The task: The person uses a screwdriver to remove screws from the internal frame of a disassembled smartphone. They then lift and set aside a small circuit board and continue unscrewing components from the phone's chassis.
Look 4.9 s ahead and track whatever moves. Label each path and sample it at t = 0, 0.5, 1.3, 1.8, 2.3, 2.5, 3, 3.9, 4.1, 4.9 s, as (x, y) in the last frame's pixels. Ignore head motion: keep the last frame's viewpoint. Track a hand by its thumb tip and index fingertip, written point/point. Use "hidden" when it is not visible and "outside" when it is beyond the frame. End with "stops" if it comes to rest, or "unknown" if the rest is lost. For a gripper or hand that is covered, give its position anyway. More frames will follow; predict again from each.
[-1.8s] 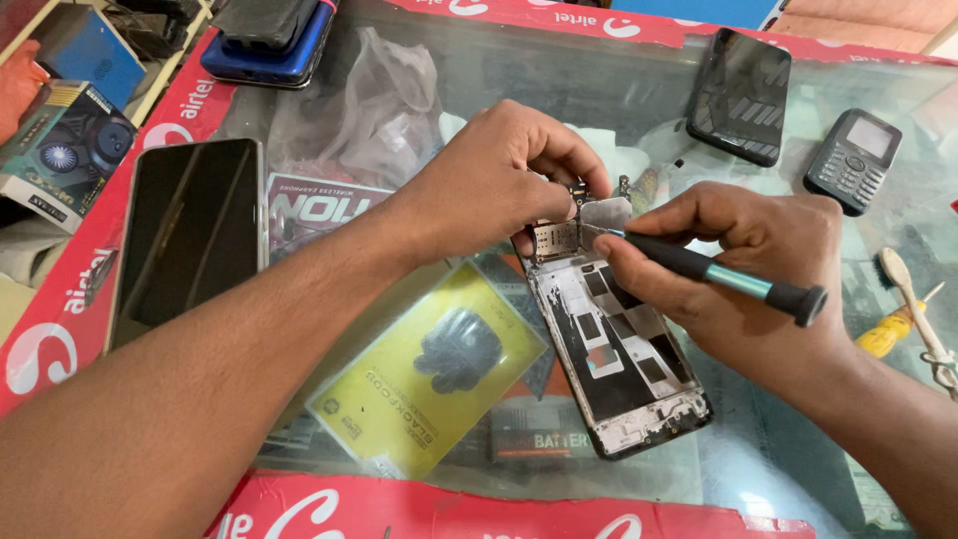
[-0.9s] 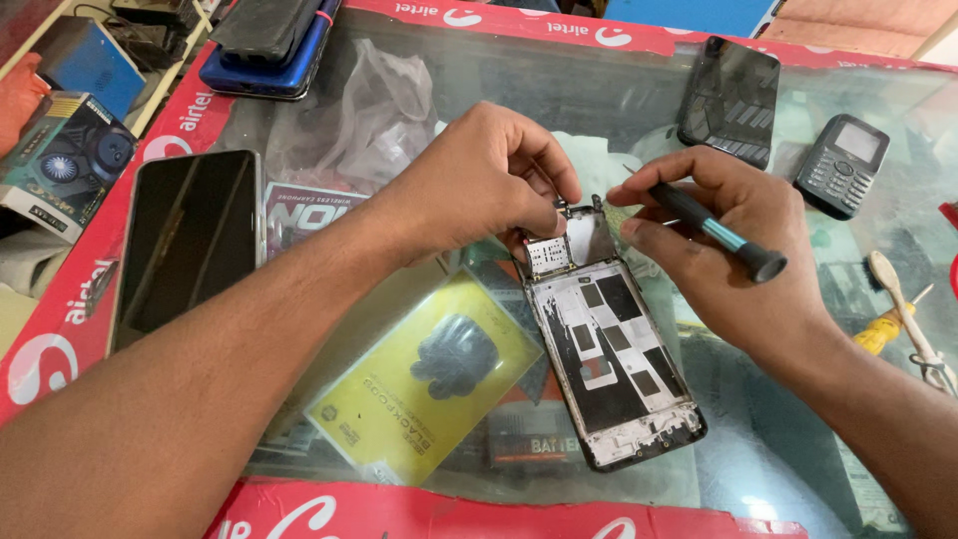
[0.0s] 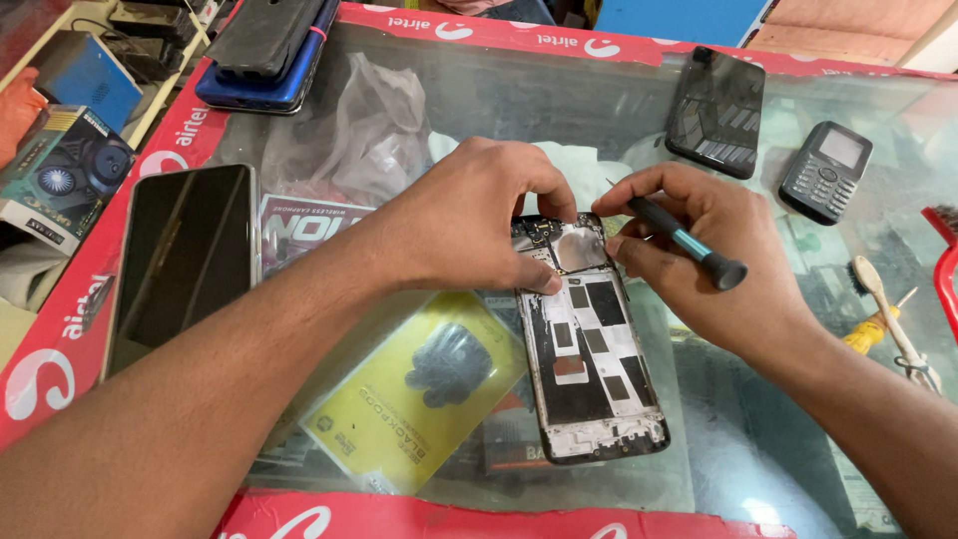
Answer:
black and teal screwdriver: (677, 232) (681, 232) (670, 239) (662, 244) (711, 219) (716, 207) (733, 200) (747, 225) (744, 227) (761, 241)
disassembled smartphone chassis: (587, 338) (586, 343) (585, 342) (578, 344) (570, 355) (562, 360) (554, 348) (572, 290) (568, 278) (579, 280)
small phone circuit board: (564, 246) (566, 247) (561, 247) (557, 232) (592, 197) (602, 185) (620, 164) (646, 141) (635, 146) (650, 138)
left hand: (558, 289)/(566, 220) (547, 273)/(552, 222) (544, 282)/(562, 212) (534, 315)/(569, 185) (527, 320)/(567, 178) (522, 317)/(571, 187) (521, 284)/(541, 180) (565, 232)/(561, 131) (558, 221)/(553, 129) (523, 182)/(551, 128)
right hand: (620, 246)/(615, 211) (620, 239)/(615, 212) (600, 256)/(606, 212) (594, 254)/(602, 209) (638, 196)/(637, 193) (649, 189)/(645, 184) (664, 176)/(662, 171) (666, 198)/(675, 180) (669, 191)/(665, 190) (663, 222)/(690, 179)

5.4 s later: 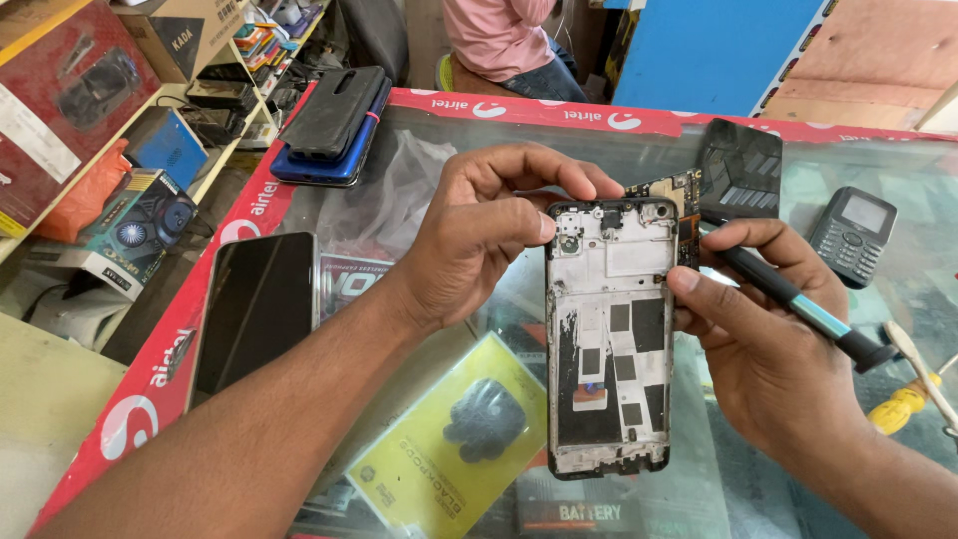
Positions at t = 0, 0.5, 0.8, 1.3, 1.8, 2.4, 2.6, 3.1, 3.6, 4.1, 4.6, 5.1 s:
black and teal screwdriver: (790, 299) (786, 301) (785, 301) (781, 301) (778, 303) (776, 303) (776, 287) (707, 321) (715, 308) (741, 309) (728, 313) (713, 327)
disassembled smartphone chassis: (608, 337) (603, 338) (602, 339) (600, 339) (597, 341) (596, 343) (592, 356) (589, 376) (591, 388) (588, 403) stops
small phone circuit board: (675, 201) (670, 201) (668, 202) (663, 203) (659, 204) (656, 204) (653, 217) (650, 296) (644, 305) (626, 278) stops
left hand: (538, 228)/(586, 195) (532, 226)/(578, 196) (530, 228)/(576, 199) (533, 228)/(568, 198) (534, 231)/(566, 203) (540, 231)/(568, 201) (549, 245)/(564, 208) (554, 262)/(583, 221) (570, 275)/(591, 237) (585, 311)/(606, 273) (592, 315)/(612, 278) (590, 318)/(609, 278)
right hand: (692, 280)/(717, 240) (687, 284)/(711, 243) (686, 279)/(707, 242) (683, 281)/(707, 242) (678, 281)/(703, 245) (676, 286)/(701, 249) (685, 254)/(702, 237) (643, 314)/(648, 284) (668, 303)/(653, 279) (663, 304)/(671, 288) (646, 313)/(660, 301) (631, 315)/(653, 301)

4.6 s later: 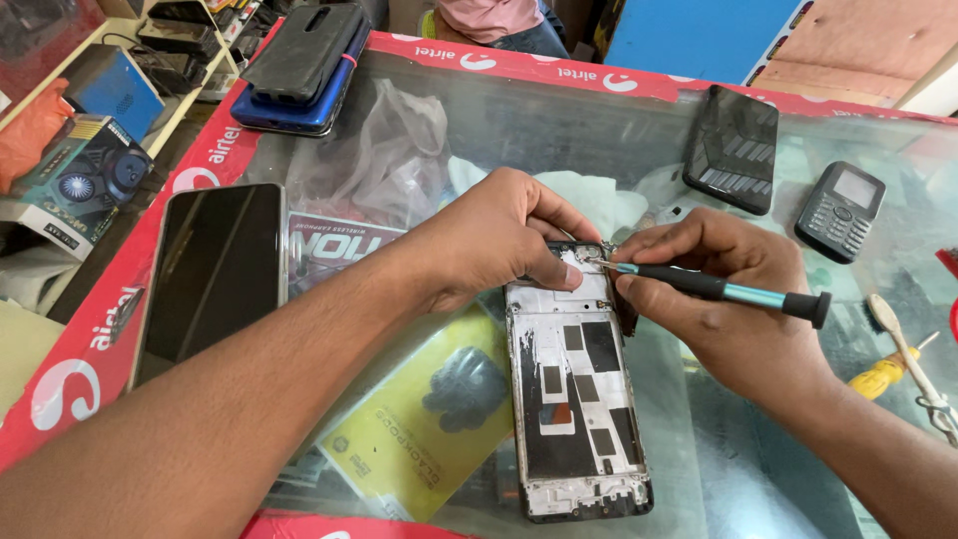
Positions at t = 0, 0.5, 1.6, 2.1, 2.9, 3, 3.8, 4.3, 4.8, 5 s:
black and teal screwdriver: (711, 287) (696, 301) (695, 311) (683, 324) (693, 331) (689, 332) (662, 347) (718, 310) (684, 334) (717, 312)
disassembled smartphone chassis: (575, 379) (571, 381) (574, 387) (575, 384) (574, 392) (572, 391) (584, 389) (588, 395) (579, 395) (578, 398)
left hand: (576, 286)/(597, 250) (574, 289)/(594, 249) (576, 297)/(596, 255) (577, 294)/(596, 255) (576, 300)/(597, 261) (575, 302)/(597, 263) (578, 296)/(597, 257) (580, 302)/(605, 259) stops
right hand: (630, 285)/(645, 274) (615, 287)/(638, 274) (618, 305)/(639, 283) (609, 306)/(632, 281) (612, 312)/(644, 286) (612, 314)/(640, 286) (632, 321)/(630, 295) (634, 259)/(665, 249) (622, 293)/(619, 265) (632, 268)/(646, 257)

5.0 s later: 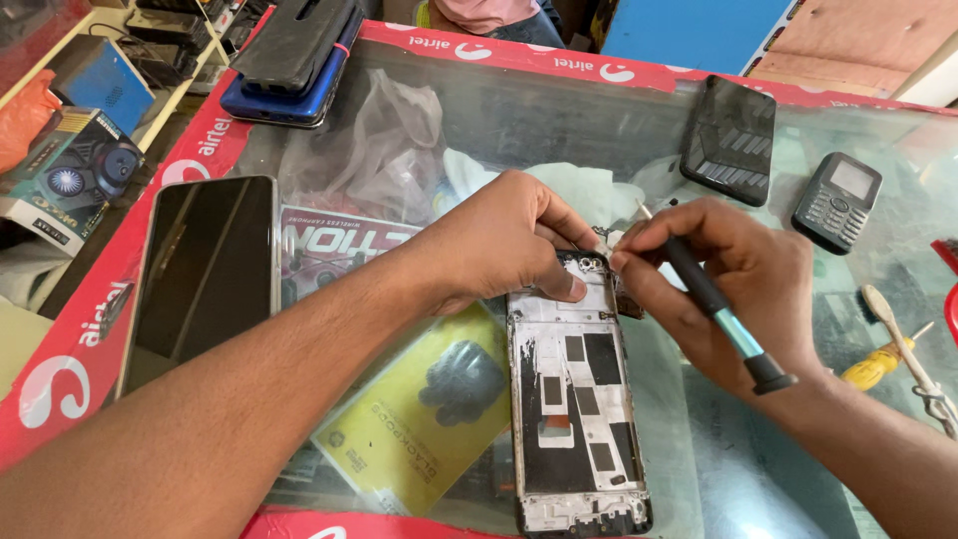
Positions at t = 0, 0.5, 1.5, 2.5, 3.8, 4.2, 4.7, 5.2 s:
black and teal screwdriver: (714, 304) (732, 279) (696, 336) (724, 291) (774, 272) (711, 289) stops
disassembled smartphone chassis: (575, 391) (572, 386) (569, 392) (575, 379) (566, 409) (570, 411) stops
left hand: (581, 300)/(602, 250) (578, 290)/(610, 240) (557, 266)/(584, 246) (576, 291)/(589, 227) (537, 300)/(560, 260) (537, 298)/(568, 270) (540, 293)/(566, 271) (542, 290)/(565, 270)
right hand: (628, 261)/(642, 250) (632, 248)/(654, 236) (615, 306)/(626, 286) (634, 273)/(650, 258) (681, 238)/(637, 234) (632, 300)/(649, 293) stops

